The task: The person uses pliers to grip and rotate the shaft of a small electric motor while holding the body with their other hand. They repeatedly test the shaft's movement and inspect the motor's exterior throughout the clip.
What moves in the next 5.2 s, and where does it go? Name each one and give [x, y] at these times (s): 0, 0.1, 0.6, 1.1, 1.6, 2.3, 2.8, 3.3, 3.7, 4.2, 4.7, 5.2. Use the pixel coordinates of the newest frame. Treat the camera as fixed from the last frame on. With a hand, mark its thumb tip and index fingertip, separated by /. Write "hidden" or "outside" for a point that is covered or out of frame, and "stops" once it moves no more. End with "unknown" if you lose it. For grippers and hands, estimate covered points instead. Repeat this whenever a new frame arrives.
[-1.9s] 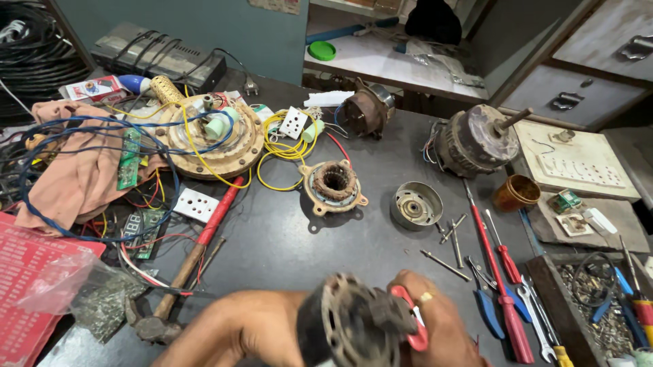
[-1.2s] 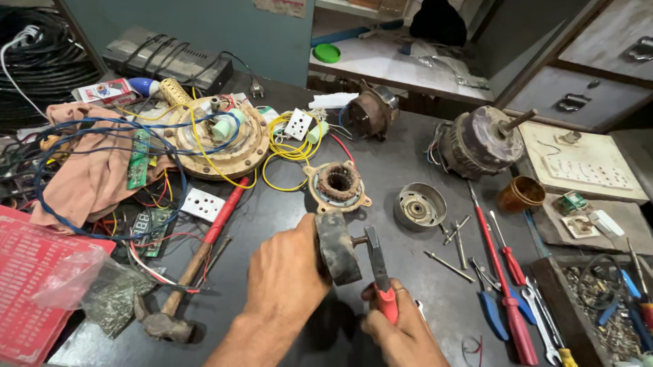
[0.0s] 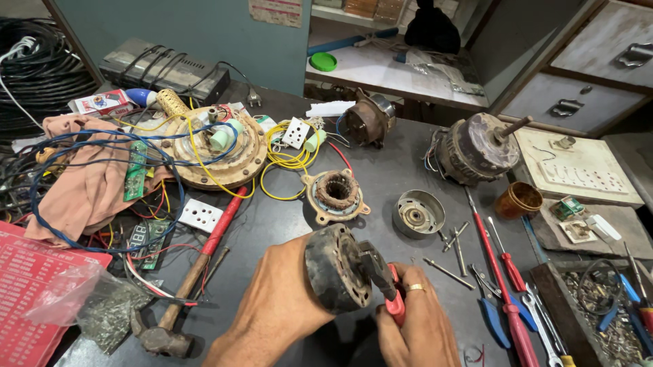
small black electric motor with white label: [338, 268] [338, 269] [333, 268] [333, 267] [340, 267] [355, 330] [341, 271] [357, 354] [344, 270] [367, 351] [335, 281] [327, 261]
red-handled pliers: [388, 285] [389, 285] [391, 288] [392, 288] [390, 290] [410, 323] [394, 294] [420, 345] [398, 299] [422, 343] [389, 307] [379, 296]
left hand: [353, 288]/[336, 256] [353, 290]/[338, 255] [349, 288]/[333, 254] [347, 282]/[333, 250] [348, 283]/[333, 253] outside [352, 282]/[328, 265] outside [354, 276]/[328, 261] outside [337, 307]/[322, 287] [331, 276]/[309, 263]
right hand: [389, 309]/[391, 267] [391, 307]/[392, 268] [391, 307]/[396, 267] [391, 306]/[398, 267] [380, 305]/[388, 276] [391, 353]/[392, 306] [380, 319]/[390, 293] [402, 326]/[408, 323] [375, 314]/[392, 298] [400, 333]/[401, 328] [371, 327]/[382, 308] [363, 317]/[376, 304]

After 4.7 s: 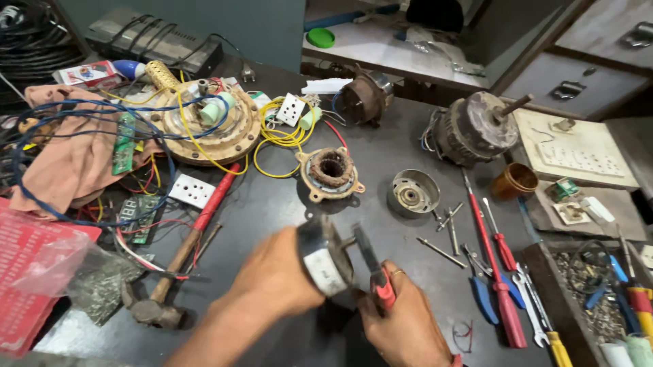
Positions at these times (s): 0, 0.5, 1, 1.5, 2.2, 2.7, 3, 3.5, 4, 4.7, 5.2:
small black electric motor with white label: [325, 256] [318, 236] [317, 289] [306, 244] [329, 266] [331, 259] [329, 258] [335, 260] [350, 282] [362, 291] [364, 303]
red-handled pliers: [377, 275] [367, 265] [392, 270] [402, 261] [415, 258] stops
left hand: [328, 280]/[313, 261] [322, 250]/[300, 238] [301, 363]/[337, 325] [325, 283]/[331, 245] [336, 286]/[317, 265] [334, 273]/[323, 242] [328, 273]/[322, 240] [341, 277]/[330, 248] [347, 285]/[356, 263] [332, 313]/[334, 273] [341, 302]/[340, 287]
right hand: [361, 299]/[371, 281] [352, 290]/[366, 278] [386, 277]/[393, 251] [397, 276]/[422, 259] [372, 270]/[364, 252] [399, 248]/[374, 240] [383, 265]/[377, 249] [376, 265]/[382, 222] [330, 329]/[349, 238] [341, 322]/[352, 249] [340, 333]/[352, 259]

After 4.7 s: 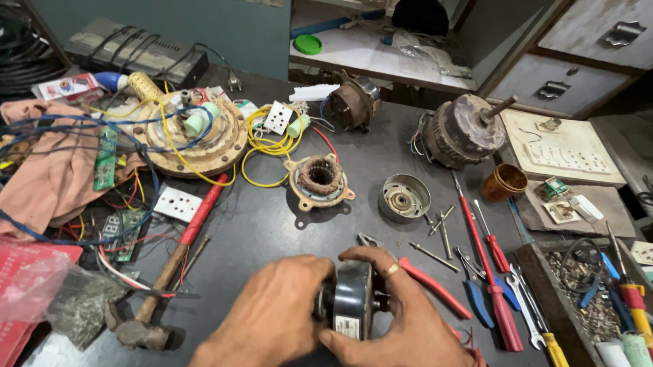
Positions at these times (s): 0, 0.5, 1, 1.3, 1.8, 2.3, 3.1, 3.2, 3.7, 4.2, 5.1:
small black electric motor with white label: [352, 301] [354, 314] [362, 314] [359, 325] [361, 324] [361, 313] [351, 289] [352, 289] [356, 287] [349, 276] [375, 295]
left hand: [322, 325]/[323, 283] [331, 313]/[330, 297] [341, 304]/[340, 288] [328, 332]/[334, 304] [330, 330]/[333, 306] [330, 323]/[340, 297] [358, 337]/[341, 276] [364, 341]/[349, 275] [357, 336]/[361, 270] [338, 291]/[344, 266] [330, 297]/[340, 260]
right hand: [331, 337]/[341, 257] [329, 349]/[340, 269] [331, 352]/[358, 259] [345, 358]/[353, 270] [353, 354]/[365, 272] [331, 356]/[358, 267] [346, 348]/[386, 239] [362, 352]/[388, 238] [355, 340]/[392, 240] [332, 323]/[369, 230] [379, 276]/[377, 263]

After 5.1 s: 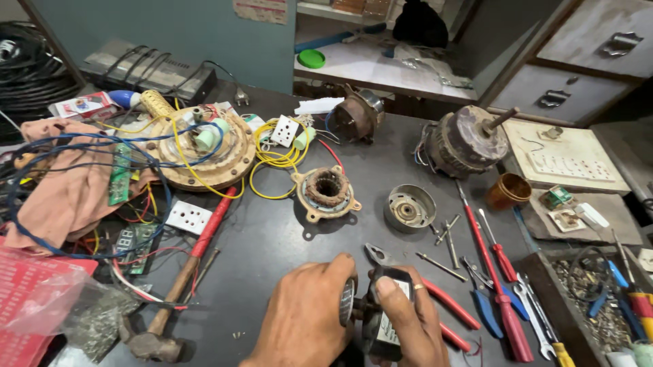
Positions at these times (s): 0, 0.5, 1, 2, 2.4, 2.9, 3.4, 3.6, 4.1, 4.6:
small black electric motor with white label: [382, 311] [382, 325] [366, 329] [328, 273] [325, 266] stops
left hand: [338, 313]/[348, 276] [333, 305]/[349, 281] [327, 328]/[335, 297] [322, 285]/[321, 236] [309, 273]/[312, 223] [322, 276]/[321, 225] [308, 276]/[316, 223] [308, 280]/[316, 230] [313, 276]/[308, 243] [317, 279]/[312, 237]
right hand: [386, 292]/[383, 279] [376, 315]/[383, 288] [348, 343]/[370, 289] [387, 296]/[380, 267] [457, 237]/[461, 213] [491, 193]/[510, 184] [493, 194]/[530, 178] [477, 221]/[495, 192] [384, 306]/[381, 255] [391, 310]/[378, 265]

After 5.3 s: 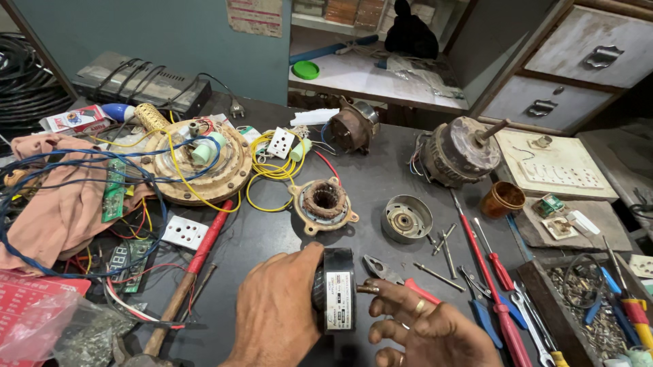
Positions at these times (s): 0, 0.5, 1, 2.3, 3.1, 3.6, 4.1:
small black electric motor with white label: [336, 291] [331, 288] [327, 284] [324, 281] [323, 282] [327, 282] [353, 303]
left hand: [309, 303]/[317, 262] [312, 297]/[312, 257] [317, 297]/[312, 252] [312, 292]/[312, 249] [310, 294]/[312, 249] [318, 292]/[314, 253] [345, 316]/[345, 273]
right hand: [429, 324]/[375, 289] [392, 327]/[386, 275] [364, 346]/[362, 309] [380, 343]/[378, 300] [505, 204]/[518, 198] [477, 209]/[516, 189] [332, 343]/[364, 243]

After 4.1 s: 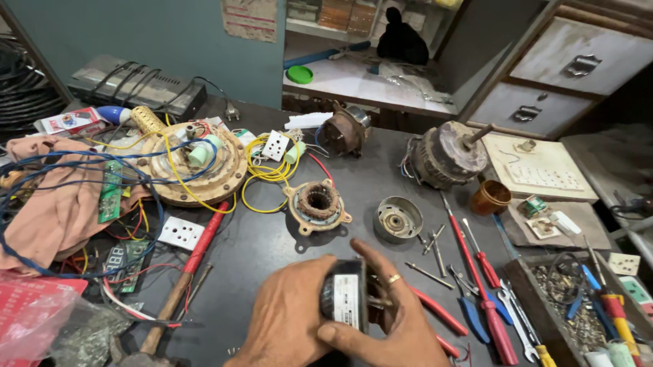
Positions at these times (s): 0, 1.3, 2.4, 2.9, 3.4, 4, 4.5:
small black electric motor with white label: [346, 297] [352, 315] [357, 341] [358, 346] [360, 337] [352, 352] [341, 312]
left hand: [338, 309]/[338, 269] [332, 337]/[328, 310] [344, 341]/[345, 317] [341, 347]/[350, 320] [336, 341]/[339, 320] [332, 342]/[338, 318] [330, 311]/[324, 295]
right hand: [326, 334]/[356, 240] [331, 342]/[338, 287] outside/[346, 297] outside/[351, 294] [333, 362]/[355, 289] outside/[351, 294] [332, 364]/[366, 262]

